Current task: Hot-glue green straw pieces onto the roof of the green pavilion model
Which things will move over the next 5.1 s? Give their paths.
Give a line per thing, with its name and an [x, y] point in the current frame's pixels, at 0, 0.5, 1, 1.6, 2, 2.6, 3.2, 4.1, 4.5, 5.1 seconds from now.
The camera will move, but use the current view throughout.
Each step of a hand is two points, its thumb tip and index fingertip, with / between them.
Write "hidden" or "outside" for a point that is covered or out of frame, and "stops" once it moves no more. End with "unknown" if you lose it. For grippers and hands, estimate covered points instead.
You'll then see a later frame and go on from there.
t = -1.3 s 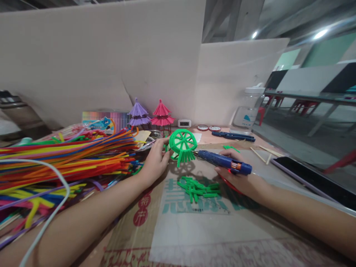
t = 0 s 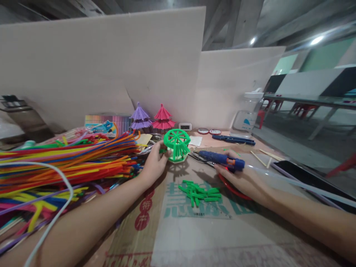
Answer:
green pavilion model: [177, 145] [180, 149] [182, 150] [184, 151] [187, 152] stops
blue hot glue gun: [219, 159] [205, 132] stops
short green straw piece: hidden hidden hidden [220, 147] [207, 150] [203, 158] [201, 158] [204, 164] [204, 164] [202, 160]
left hand: [171, 151]/[171, 144] [174, 153]/[174, 148] [176, 154]/[176, 150] [177, 156]/[177, 150] [179, 159]/[178, 151] stops
right hand: [216, 164]/[218, 163] [204, 137]/[207, 138] [223, 142]/[222, 141] [222, 149]/[221, 150] [213, 153]/[206, 151] [208, 162]/[217, 172] [206, 164]/[216, 174] [206, 156]/[206, 159] [207, 164]/[201, 162] [209, 161]/[198, 154]

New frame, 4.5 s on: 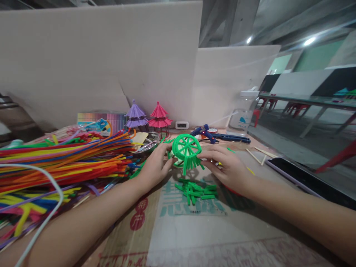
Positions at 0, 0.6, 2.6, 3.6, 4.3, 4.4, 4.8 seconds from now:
green pavilion model: [186, 151] [183, 150] [176, 157] hidden [180, 157] stops
right hand: [203, 162]/[197, 160] [205, 159]/[194, 152] [204, 162]/[200, 161] [205, 160]/[200, 156] [207, 157]/[203, 155] [207, 156]/[202, 154] [198, 163]/[197, 154]

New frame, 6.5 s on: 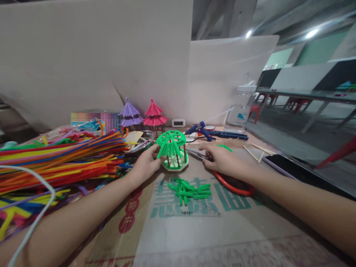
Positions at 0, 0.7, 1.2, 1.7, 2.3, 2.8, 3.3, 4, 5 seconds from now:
scissors with red and yellow handles: [210, 164] [215, 165] [220, 175] stops
right hand: [206, 160]/[199, 149] [208, 157]/[205, 156] [205, 154]/[212, 159] [203, 157]/[209, 160] [209, 148]/[210, 154] [213, 163]/[219, 165] [207, 159]/[213, 165] [203, 156]/[206, 160] [204, 156]/[206, 161]

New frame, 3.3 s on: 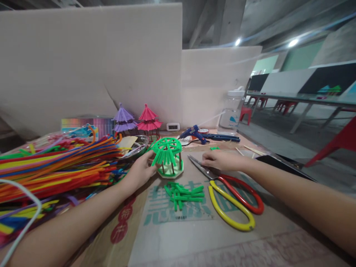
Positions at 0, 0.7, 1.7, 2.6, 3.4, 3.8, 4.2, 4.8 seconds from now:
right hand: [201, 163]/[207, 168] [198, 160]/[201, 163] [198, 160]/[200, 165] [198, 159]/[199, 163] [201, 156]/[202, 160] [199, 157]/[200, 160] [198, 161]/[198, 163] [198, 155]/[198, 162]

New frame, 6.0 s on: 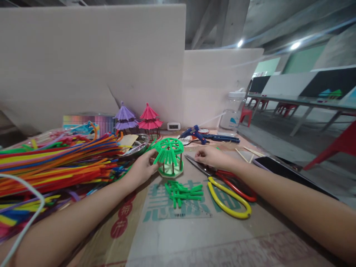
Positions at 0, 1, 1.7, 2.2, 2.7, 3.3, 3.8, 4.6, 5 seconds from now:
right hand: [196, 159]/[197, 162] [192, 155]/[197, 162] [203, 135]/[208, 143] [223, 119]/[229, 122] [210, 136]/[204, 136] [215, 142]/[224, 144] [239, 118]/[243, 127] [201, 168]/[200, 171] [199, 195]/[195, 195]

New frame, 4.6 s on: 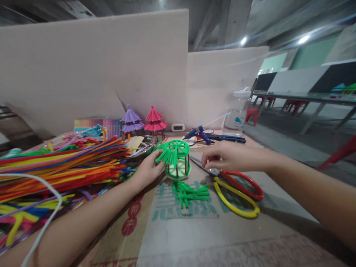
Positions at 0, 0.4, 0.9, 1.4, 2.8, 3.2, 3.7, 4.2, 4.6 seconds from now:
green pavilion model: [176, 159] [177, 159] [176, 159] [177, 160] [172, 152] stops
blue hot glue gun: [198, 133] [198, 133] [198, 133] hidden [211, 164] stops
left hand: [167, 162]/[168, 153] [168, 162]/[170, 156] [167, 167]/[170, 152] [173, 167]/[174, 155] [161, 164]/[169, 146] stops
right hand: [207, 169]/[206, 172] [206, 196]/[202, 195] [205, 146]/[211, 149] unknown

